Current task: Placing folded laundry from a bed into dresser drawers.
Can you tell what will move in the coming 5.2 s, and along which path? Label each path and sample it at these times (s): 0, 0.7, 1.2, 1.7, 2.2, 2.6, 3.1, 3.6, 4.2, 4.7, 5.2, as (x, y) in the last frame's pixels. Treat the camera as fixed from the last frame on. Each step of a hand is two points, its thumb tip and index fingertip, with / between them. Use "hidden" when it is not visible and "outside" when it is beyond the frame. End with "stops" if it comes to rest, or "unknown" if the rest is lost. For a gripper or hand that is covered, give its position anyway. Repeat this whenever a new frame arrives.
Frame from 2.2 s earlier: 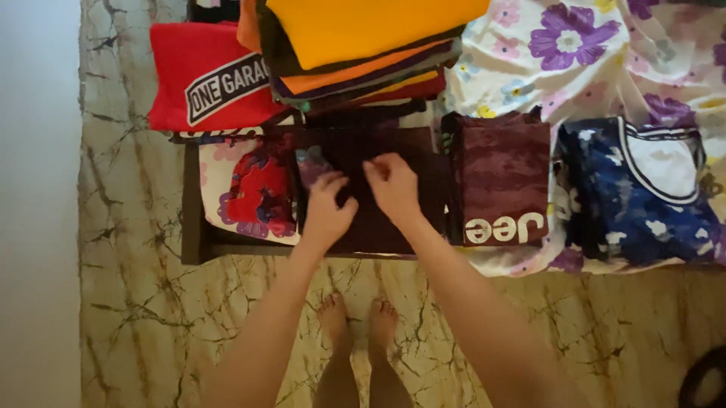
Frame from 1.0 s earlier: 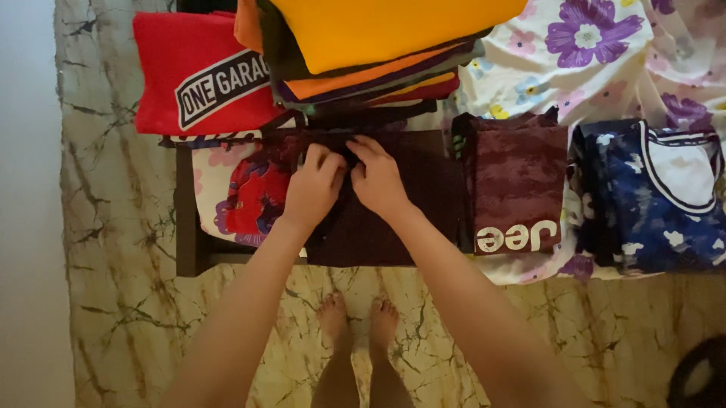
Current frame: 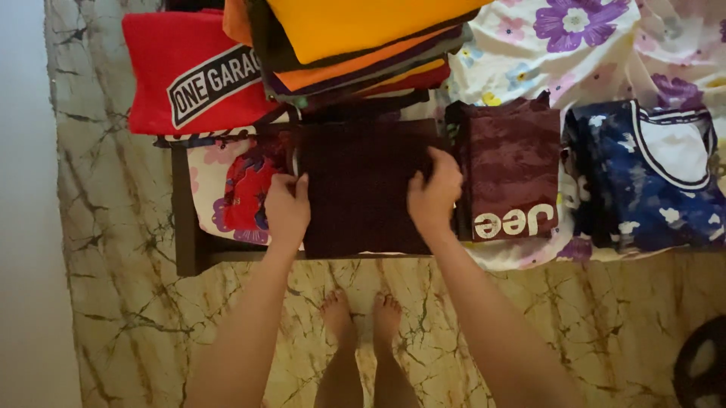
dark plum folded garment: (363, 195) (374, 201) (377, 212) (378, 223) (374, 246) (370, 245) (357, 260) (361, 258) (439, 262) (476, 276) (494, 295)
left hand: (304, 176)/(293, 182) (313, 239)/(305, 255) (303, 252)/(299, 220) (305, 269)/(313, 259) (310, 277)/(322, 271) (324, 257)/(327, 252) (294, 275)/(307, 262) (319, 263)/(318, 247) (399, 289)/(399, 267) (410, 295)/(412, 274) (370, 338)/(384, 290)
right hand: (417, 176)/(431, 148) (437, 236)/(452, 225) (452, 237)/(456, 233) (445, 252)/(437, 239) (429, 260)/(426, 248) (417, 258)/(412, 244) (402, 279)/(394, 267) (410, 276)/(406, 252) (491, 274)/(486, 250) (543, 287)/(537, 261) (616, 310)/(595, 266)

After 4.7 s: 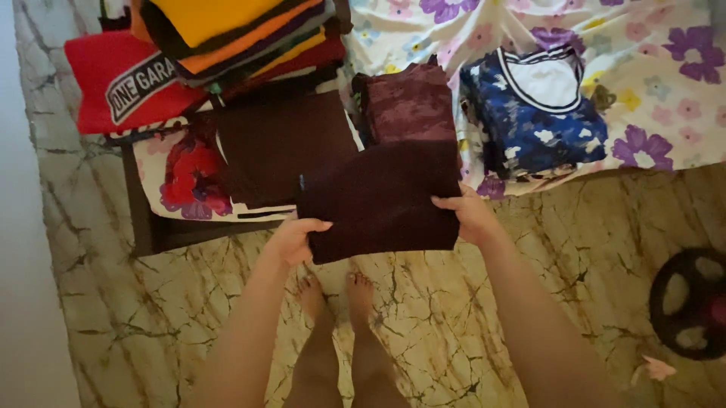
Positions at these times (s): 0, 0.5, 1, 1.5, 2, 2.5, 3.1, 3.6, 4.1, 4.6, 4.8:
dark plum folded garment: (380, 201) (342, 195) (169, 227) outside hidden hidden hidden hidden hidden hidden hidden
left hand: (327, 222)/(331, 210) (263, 223)/(272, 192) (98, 285)/(105, 225) outside outside outside outside outside outside outside outside
right hand: (433, 198)/(429, 182) (429, 169)/(417, 146) (325, 133)/(308, 108) (3, 293)/outside outside outside unknown

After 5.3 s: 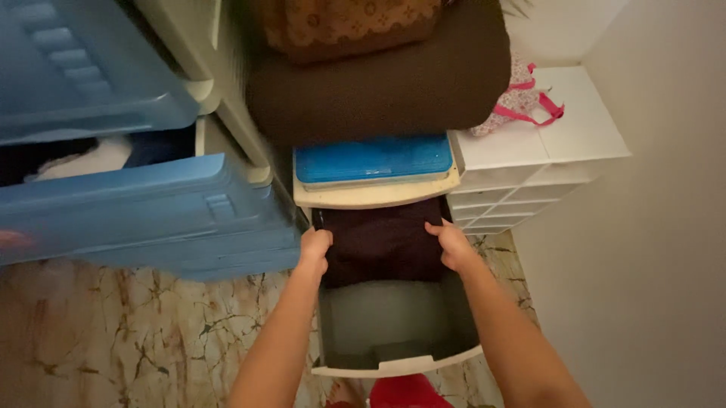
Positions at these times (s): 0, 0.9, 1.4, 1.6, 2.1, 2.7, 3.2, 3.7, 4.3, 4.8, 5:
dark plum folded garment: (381, 241) (355, 241) (358, 248) (358, 248) (358, 248) (358, 248) (358, 248) (358, 248) (358, 248) hidden hidden
left hand: (330, 240)/(328, 225) (316, 222)/(310, 218) (363, 244)/(349, 220) (370, 252)/(350, 218) (368, 267)/(341, 234) (380, 249)/(353, 215) (379, 285)/(377, 236) (413, 295)/(428, 252) outside outside outside
right hand: (426, 223)/(423, 215) (406, 210)/(408, 201) (364, 232)/(375, 208) (363, 235)/(374, 209) (361, 246)/(373, 226) (380, 240)/(397, 212) (397, 265)/(415, 225) (435, 302)/(455, 262) outside outside outside

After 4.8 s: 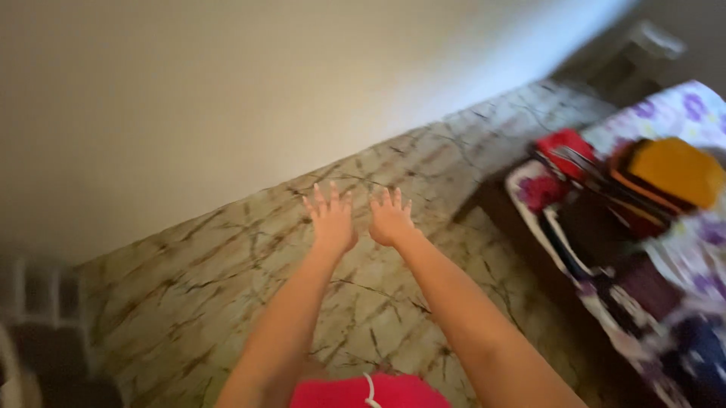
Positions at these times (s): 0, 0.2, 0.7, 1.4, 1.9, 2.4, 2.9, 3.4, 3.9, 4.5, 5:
maroon Jeep shirt: (638, 292) (638, 292) (638, 292) (638, 292) (638, 292) (638, 292) (638, 292) (638, 285) (654, 280) (668, 287) (697, 271)
left hand: (351, 230)/(348, 191) (415, 238)/(415, 199) (529, 264)/(553, 236) (629, 274)/(659, 256) (659, 273)/(683, 253) (678, 270)/(684, 256) (635, 276)/(623, 271) (590, 291)/(580, 287) (632, 288)/(634, 294) (649, 246)/(651, 264) (652, 217)/(680, 233)
right hand: (369, 228)/(372, 195) (426, 240)/(433, 208) (556, 287)/(574, 259) (666, 320)/(696, 318) (708, 332)/outside (716, 307)/outside (671, 302)/(679, 309) (638, 314)/(664, 332) (662, 304)/(644, 299) (677, 302)/(676, 301) outside

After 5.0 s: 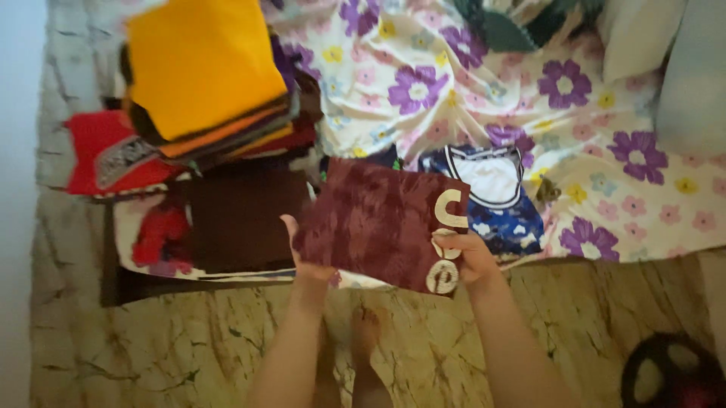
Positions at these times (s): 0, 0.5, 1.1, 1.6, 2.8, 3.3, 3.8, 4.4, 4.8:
maroon Jeep shirt: (383, 226) (374, 199) (202, 328) outside hidden hidden hidden hidden hidden
left hand: (283, 216)/(327, 200) (265, 251)/(273, 233) outside outside unknown
right hand: (440, 239)/(436, 226) (555, 186)/(447, 159) (391, 402)/outside outside unknown

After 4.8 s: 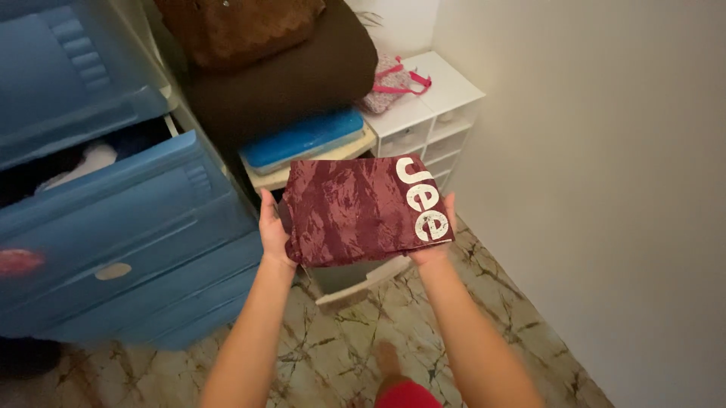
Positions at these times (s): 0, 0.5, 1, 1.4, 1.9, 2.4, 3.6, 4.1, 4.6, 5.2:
maroon Jeep shirt: (364, 210) (339, 186) (327, 180) (309, 185) (303, 186) (296, 183) (278, 201) (279, 185) stops
left hand: (263, 189)/(312, 182) (241, 187)/(285, 175) (248, 190)/(276, 180) (250, 206)/(272, 199) (283, 227)/(289, 228) (279, 225)/(282, 231) (256, 232)/(244, 234) (294, 226)/(276, 215) (301, 224)/(280, 213) (323, 219)/(308, 201)
right hand: (452, 192)/(414, 175) (421, 174)/(383, 163) (398, 182)/(376, 173) (373, 202)/(357, 196) (356, 198)/(341, 197) (344, 193)/(331, 194) (314, 208)/(316, 196) (297, 221)/(299, 204) (308, 222)/(309, 203) (327, 225)/(331, 202)

